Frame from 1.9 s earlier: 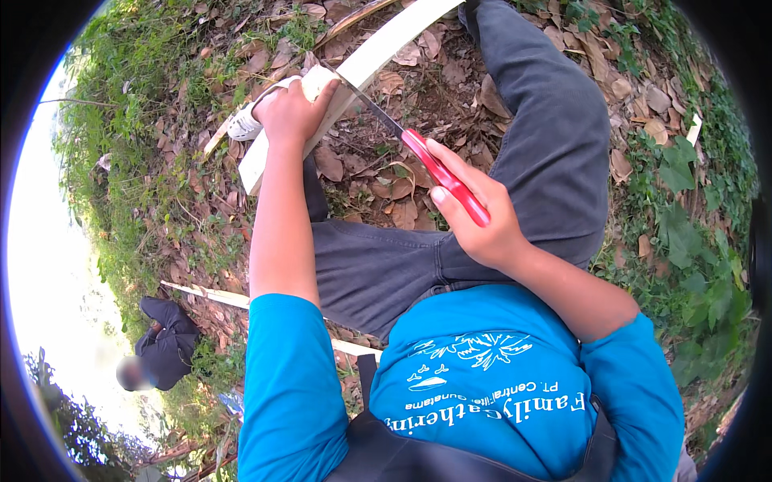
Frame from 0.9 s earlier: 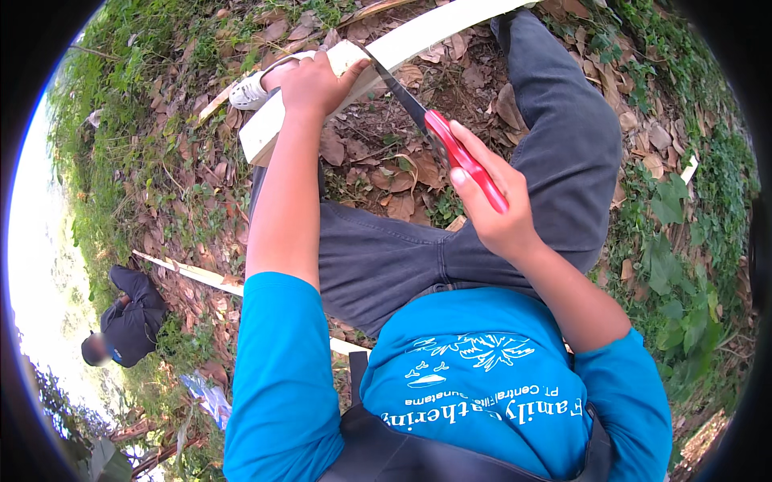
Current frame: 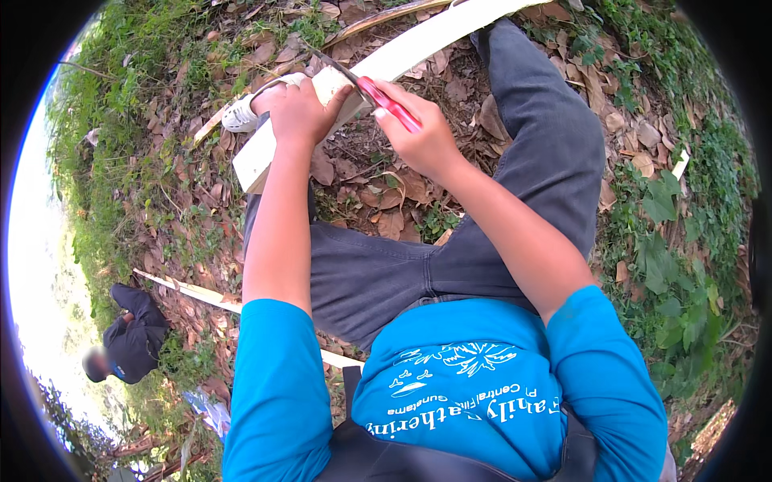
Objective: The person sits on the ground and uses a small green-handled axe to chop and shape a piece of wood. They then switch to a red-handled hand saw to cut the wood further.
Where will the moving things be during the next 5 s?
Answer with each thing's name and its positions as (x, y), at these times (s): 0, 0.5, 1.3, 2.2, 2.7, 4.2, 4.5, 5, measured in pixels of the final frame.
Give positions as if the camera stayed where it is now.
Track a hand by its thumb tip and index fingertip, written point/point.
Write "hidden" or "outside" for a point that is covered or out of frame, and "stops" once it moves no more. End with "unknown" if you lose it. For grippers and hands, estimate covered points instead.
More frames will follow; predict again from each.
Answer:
red-handled hand saw: (362, 83) (437, 160) (439, 166) (360, 79) (444, 173) (448, 176) (334, 58) (414, 140)
right hand: (381, 113)/(379, 85) (464, 213)/(459, 166) (467, 217)/(463, 172) (379, 103)/(377, 76) (465, 222)/(462, 173) (474, 232)/(471, 183) (345, 76)/(349, 54) (439, 177)/(432, 135)

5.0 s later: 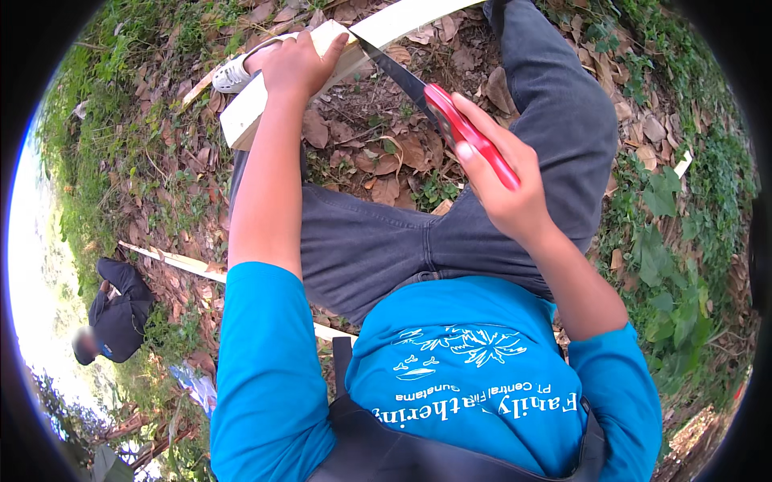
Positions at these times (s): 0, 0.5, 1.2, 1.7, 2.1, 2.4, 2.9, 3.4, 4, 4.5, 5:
red-handled hand saw: (431, 95) (452, 122) (420, 88) (350, 11) (457, 101) (368, 25) (379, 32) (401, 41) (392, 29) (414, 55) (420, 67)
long notched wooden plank with bark: (364, 36) (363, 34) (364, 37) (358, 33) (351, 35) (358, 33) (372, 29) (395, 37) (388, 32) stops
left hand: (346, 37)/(307, 34) (343, 35)/(303, 38) (339, 33)/(302, 33) (339, 29)/(307, 30) (326, 14)/(309, 31) (336, 26)/(306, 35) (306, 100)/(293, 49) (318, 118)/(303, 60) (321, 104)/(299, 61) (315, 95)/(300, 57) (315, 96)/(302, 61)
right hand: (455, 137)/(450, 93) (470, 177)/(470, 123) (439, 145)/(437, 97) (360, 33)/(363, 11) (482, 179)/(482, 116) (384, 61)/(384, 31) (392, 55)/(393, 29) (414, 69)/(412, 43) (404, 46)/(403, 25) (438, 95)/(433, 60) (450, 108)/(447, 70)

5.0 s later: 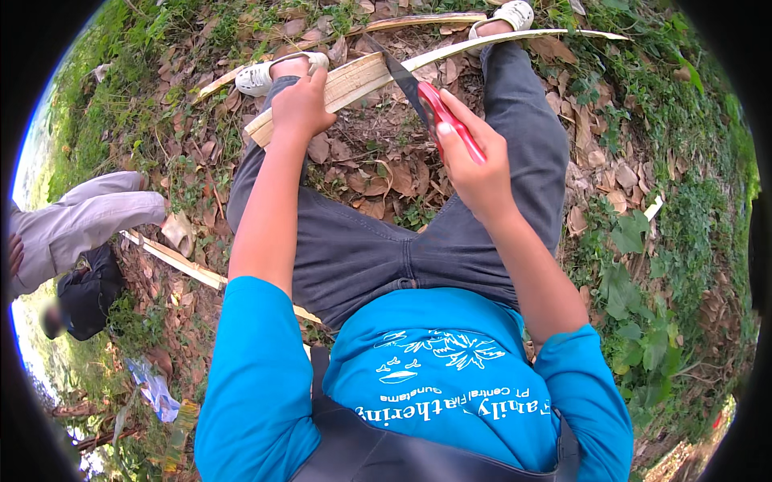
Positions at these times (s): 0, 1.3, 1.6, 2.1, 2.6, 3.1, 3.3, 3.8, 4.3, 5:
red-handled hand saw: (423, 93) (447, 109) (445, 113) (389, 51) (376, 44) (376, 46) (376, 45) (420, 99) (375, 37) (371, 37)
long notched wooden plank with bark: (401, 67) (382, 45) (387, 46) (383, 47) (379, 42) stops
left hand: (326, 112)/(322, 78) (309, 88)/(306, 54) (318, 87)/(302, 52) (333, 74)/(302, 54) stops
right hand: (443, 127)/(443, 99) (473, 174)/(474, 130) (472, 171)/(472, 132) (404, 90)/(409, 62) (391, 78)/(395, 52) (394, 78)/(393, 50) (393, 82)/(394, 52) (436, 149)/(439, 111) (391, 73)/(394, 47) (388, 65)/(387, 40)

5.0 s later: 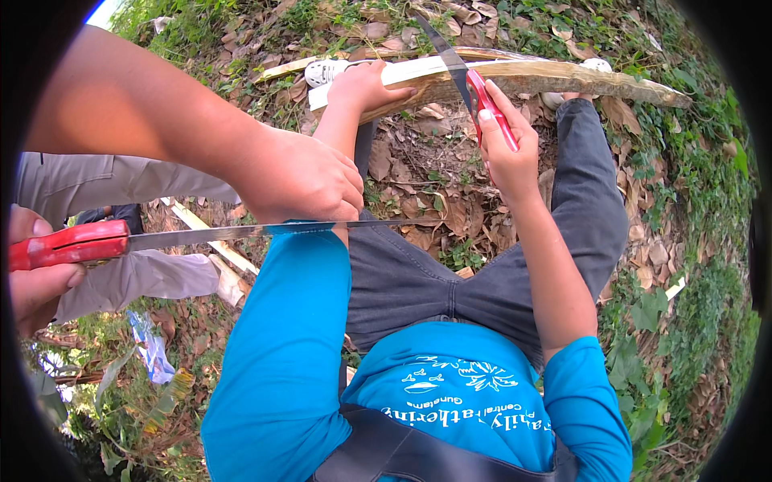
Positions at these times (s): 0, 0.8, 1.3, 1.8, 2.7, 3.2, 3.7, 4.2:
red-handled hand saw: (470, 80) (472, 68) (472, 71) (470, 79) (470, 68) (469, 76) (502, 132) (469, 77)
right hand: (482, 116)/(484, 86) (477, 100)/(482, 75) (477, 105)/(481, 78) (479, 118)/(486, 88) (479, 107)/(483, 82) (479, 113)/(484, 83) (512, 178)/(518, 141) (477, 118)/(482, 92)

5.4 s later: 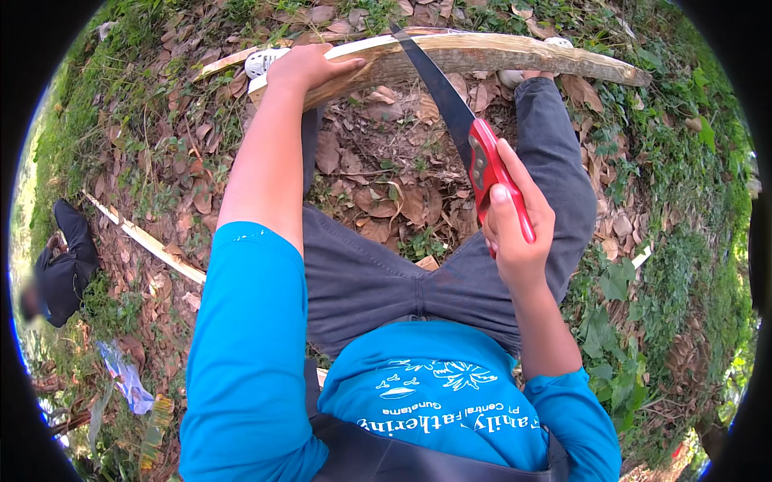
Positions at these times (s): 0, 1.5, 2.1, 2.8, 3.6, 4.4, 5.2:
red-handled hand saw: (476, 129) (438, 65) (436, 76) (431, 61) (421, 61) (436, 70) (405, 16)
long notched wooden plank with bark: (415, 53) (417, 48) (421, 54) (419, 55) (415, 47) (408, 38) (408, 38)
left hand: (362, 68)/(328, 47) (350, 68)/(333, 29) (343, 100)/(345, 42) (354, 99)/(346, 43) (351, 89)/(346, 44) (341, 77)/(339, 32) (336, 73)/(339, 33)
right hand: (491, 175)/(494, 137) (449, 102)/(451, 75) (443, 116)/(447, 84) (434, 94)/(438, 69) (424, 104)/(431, 75) (442, 117)/(449, 83) (408, 34)/(415, 15)

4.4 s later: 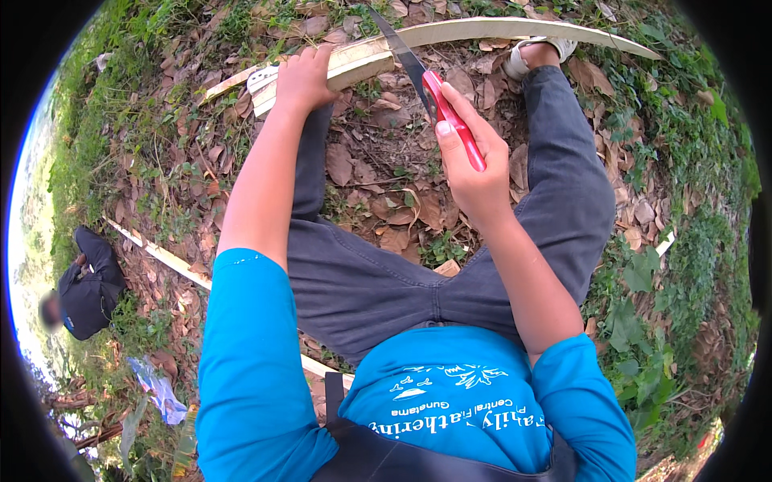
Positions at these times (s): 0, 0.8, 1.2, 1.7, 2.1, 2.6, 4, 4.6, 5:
red-handled hand saw: (428, 80) (389, 24) (445, 114) (393, 33) (430, 84) (410, 53) (406, 47) (411, 54) (422, 91)
long notched wooden plank with bark: (402, 42) (401, 42) (400, 42) (405, 46) (414, 58) stops
left hand: (340, 91)/(331, 45) (335, 87)/(332, 47) (333, 85)/(330, 47) (330, 91)/(332, 57) (350, 112)/(338, 56) stops
right hand: (440, 128)/(444, 90) (395, 43)/(400, 21) (460, 165)/(463, 123) (403, 55)/(404, 34) (443, 124)/(445, 92) (417, 83)/(420, 59) (413, 82)/(416, 52) (420, 91)/(422, 62) (436, 137)/(438, 101)

